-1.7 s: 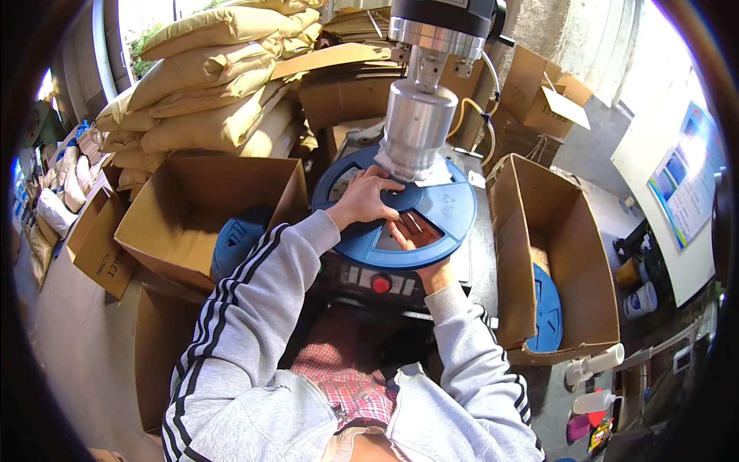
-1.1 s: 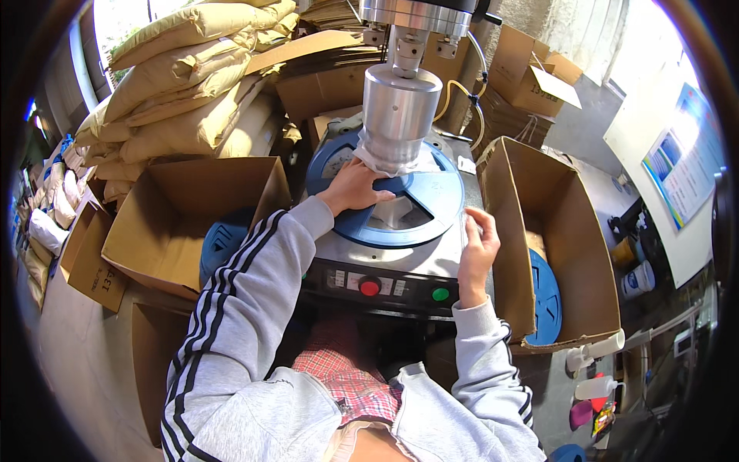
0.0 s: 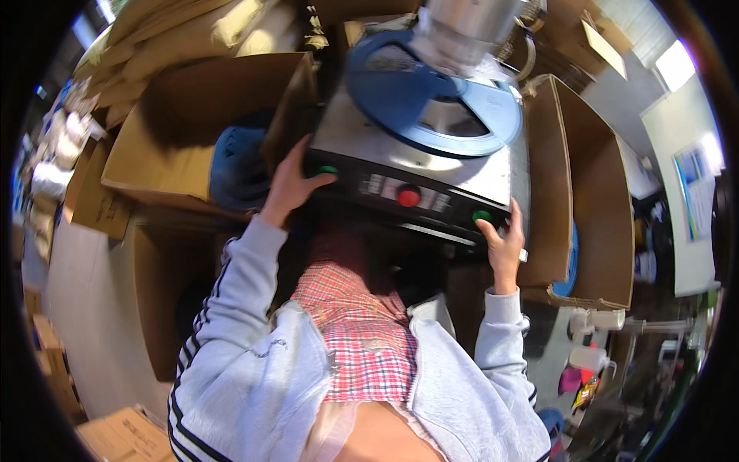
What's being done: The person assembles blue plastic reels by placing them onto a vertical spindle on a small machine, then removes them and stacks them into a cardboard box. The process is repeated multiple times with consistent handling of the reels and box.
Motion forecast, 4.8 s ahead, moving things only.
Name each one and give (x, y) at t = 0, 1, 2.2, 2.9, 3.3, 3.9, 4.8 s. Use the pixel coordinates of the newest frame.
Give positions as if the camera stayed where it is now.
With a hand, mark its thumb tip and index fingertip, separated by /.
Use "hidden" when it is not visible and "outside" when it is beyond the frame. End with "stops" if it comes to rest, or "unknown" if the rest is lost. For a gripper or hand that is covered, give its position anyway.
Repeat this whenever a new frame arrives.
blue plastic reel half: (245, 167) (258, 161) (134, 153) (141, 190) (267, 199) (272, 242) (250, 238)
blue plastic reel half: (569, 260) hidden (546, 231) (568, 213) (507, 185) (332, 219) (304, 223)
left hand: (336, 180)/(310, 133) (262, 168)/(275, 136) (195, 160)/(183, 135) (223, 198)/(175, 126) (332, 270)/(312, 113) (349, 314)/(364, 198) (340, 302)/(331, 178)
right hand: (479, 219)/(510, 198) (522, 269)/(538, 255) (557, 250)/(565, 226) (566, 223)/(582, 199) (513, 252)/(569, 161) (342, 310)/(362, 172) (341, 287)/(345, 178)

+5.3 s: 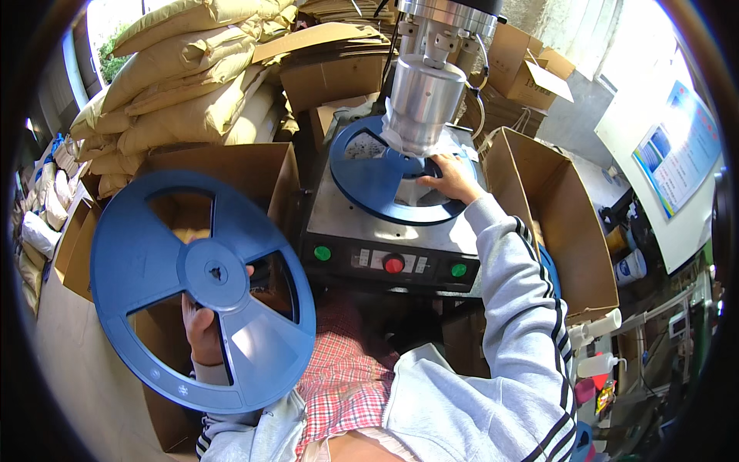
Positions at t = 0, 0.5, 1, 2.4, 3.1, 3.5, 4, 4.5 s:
blue plastic reel: (406, 166) (406, 167) (588, 313) (554, 375) stops
blue plastic reel half: (210, 281) (205, 273) (196, 255) (404, 206) (407, 172) (399, 169) (409, 173) (409, 173)
blue plastic reel half: (214, 275) (207, 266) (192, 250) (404, 203) (407, 170) (399, 167) (409, 171) (409, 171)
blue plastic reel half: (235, 245) (235, 245) (235, 245) (235, 245) (235, 245) (235, 245) (235, 245) (251, 238)
left hand: (206, 315)/(201, 240) (198, 307)/(192, 227) (228, 288)/(223, 214) (392, 227)/(408, 183) (411, 179)/(404, 161) (377, 172)/(375, 147) (329, 252)/(306, 209) (268, 226)/(261, 208)
right hand: (420, 182)/(426, 155) (422, 182)/(425, 160) (574, 341)/(600, 328) (435, 221)/(419, 209) (437, 184)/(433, 171) (449, 189)/(453, 167) (462, 272)/(481, 248) (496, 295)/(508, 279)

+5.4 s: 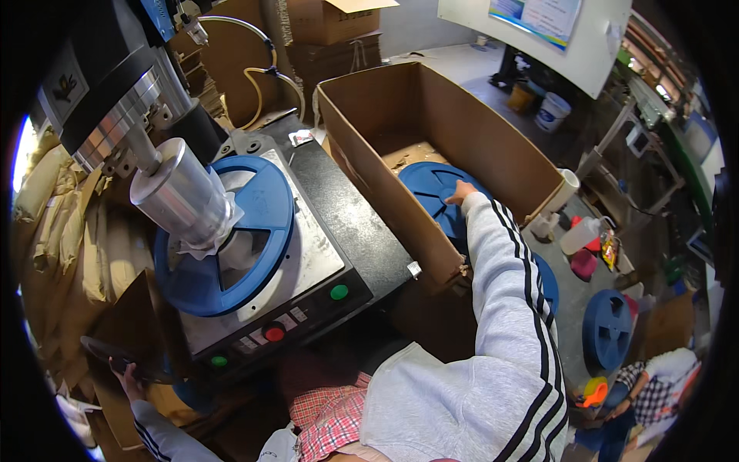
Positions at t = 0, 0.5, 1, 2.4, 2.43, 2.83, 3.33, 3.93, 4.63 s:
blue plastic reel half: (225, 234) (225, 234) (225, 234) (225, 234) (225, 234) (221, 226) (268, 298) (529, 293) (506, 313)
blue plastic reel half: (225, 232) (225, 232) (225, 232) (225, 232) (225, 232) (216, 227) (262, 299) (531, 291) (506, 313)
blue plastic reel half: (125, 358) (123, 418) (171, 434) (211, 449) (207, 448) (172, 453) (159, 459) (136, 426) (279, 380)
blue plastic reel half: (445, 199) (437, 195) (411, 170) (229, 426) (225, 425) (167, 452) (153, 458) (133, 427) (276, 372)
left hand: (129, 364)/(113, 355) (122, 427)/(118, 410) (205, 458)/(128, 388) outside/(206, 387) outside/(199, 390) outside/(138, 430) outside/(135, 432) (205, 444)/(170, 402) (278, 421)/(237, 359)
right hand: (443, 203)/(457, 184) (443, 203)/(445, 181) (401, 242)/(387, 146) (273, 454)/(203, 403) (264, 446)/(199, 390) (245, 222)/(238, 186) (310, 295)/(279, 259) (528, 297)/(546, 291) (319, 392)/(283, 371)

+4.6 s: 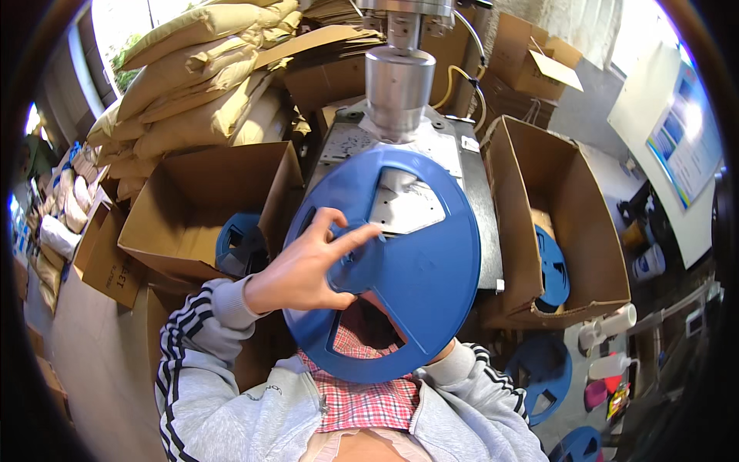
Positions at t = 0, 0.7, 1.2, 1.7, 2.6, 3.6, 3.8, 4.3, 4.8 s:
blue plastic reel half: (379, 266) (399, 159) (394, 158) (390, 157) (396, 160) stops
blue plastic reel half: (379, 261) (399, 157) (394, 156) (390, 155) (397, 157) stops
blue plastic reel half: (240, 245) (240, 245) (240, 245) (240, 245) (240, 245) (244, 204) (223, 186) (149, 216) (189, 223)
blue plastic reel half: (551, 268) (551, 268) (551, 268) (551, 268) (551, 268) (551, 268) (551, 268) (534, 262) (596, 185)
left hand: (345, 294)/(374, 224) (395, 172)/(397, 150) (393, 167)/(393, 148) (372, 156)/(375, 138) (248, 189)/(240, 172) (237, 224)/(237, 200) (229, 197)/(220, 178) (143, 214)/(136, 199) (181, 241)/(185, 186)
right hand: (404, 292)/(388, 261) (466, 196)/(452, 186) (411, 168)/(411, 155) (419, 167)/(421, 152) (478, 269)/(491, 248) (566, 245)/(573, 234) (567, 244)/(574, 242) (533, 278)/(543, 269) (583, 207)/(603, 197)

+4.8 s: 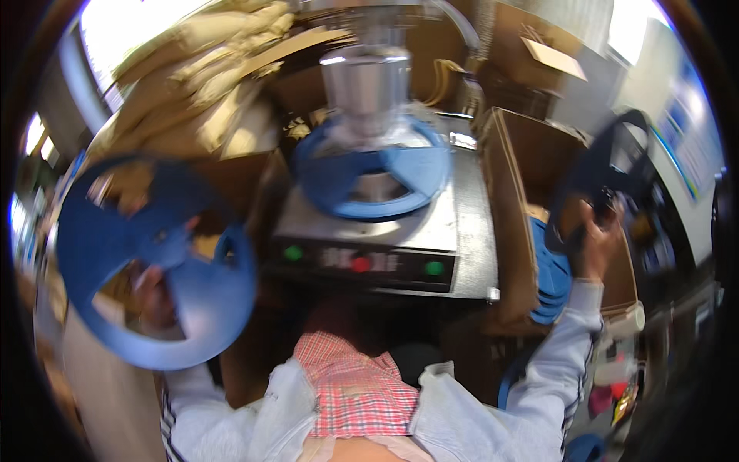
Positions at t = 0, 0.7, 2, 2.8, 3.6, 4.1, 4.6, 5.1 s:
blue plastic reel half: (372, 164) (372, 164) (372, 164) (372, 164) (372, 164) (393, 158) (385, 160) (578, 337)
blue plastic reel half: (372, 162) (372, 162) (372, 162) (372, 162) (372, 162) (392, 156) (384, 157) (582, 340)
blue plastic reel half: (158, 254) (223, 316) (256, 289) (273, 293) (239, 293) (176, 262) (173, 256) (174, 253)
blue plastic reel half: (600, 185) (258, 310) (301, 287) (308, 296) (275, 294) (195, 256) (183, 252) (164, 240)
left hand: (158, 267)/(164, 212) (283, 346)/(297, 248) (319, 335)/(342, 238) (323, 333)/(341, 264) (297, 341)/(321, 253) (165, 286)/(188, 230) (162, 274)/(180, 238) (204, 254)/(218, 218)
right hand: (587, 208)/(610, 195) (296, 358)/(300, 257) (330, 340)/(346, 237) (324, 350)/(351, 243) (316, 347)/(331, 247) (411, 176)/(422, 147) (411, 180)/(416, 154) (565, 368)/(602, 351)

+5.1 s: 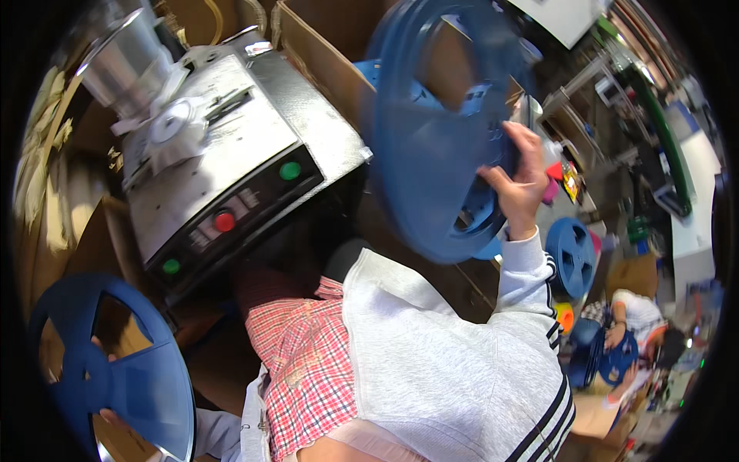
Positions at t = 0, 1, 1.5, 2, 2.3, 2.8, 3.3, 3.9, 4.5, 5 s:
blue plastic reel half: (462, 129) (476, 194) stops
blue plastic reel half: (468, 129) (476, 194) stops
blue plastic reel half: (98, 375) (97, 309) (192, 216) (181, 134) (186, 127) (183, 128) (178, 126) (167, 136) stops
blue plastic reel half: (92, 375) (107, 294) (187, 214) (177, 132) (182, 125) (179, 127) (174, 126) (166, 134) stops
left hand: (112, 351)/(100, 311) (152, 328)/(81, 257) (199, 250)/(177, 183) (187, 141)/(173, 117) (191, 133)/(175, 118) (191, 126)/(178, 112) (160, 138)/(157, 126) (180, 260)/(143, 246) (168, 293)/(153, 279) (165, 303)/(156, 287)
right hand: (475, 167)/(500, 130) (319, 222)/(287, 196) (218, 218)/(193, 206) (222, 100)/(196, 122) (267, 87)/(244, 93) (212, 100)/(201, 90) (206, 109)/(191, 100) (305, 156)/(310, 122) (344, 159)/(344, 136) (379, 133)/(380, 107)

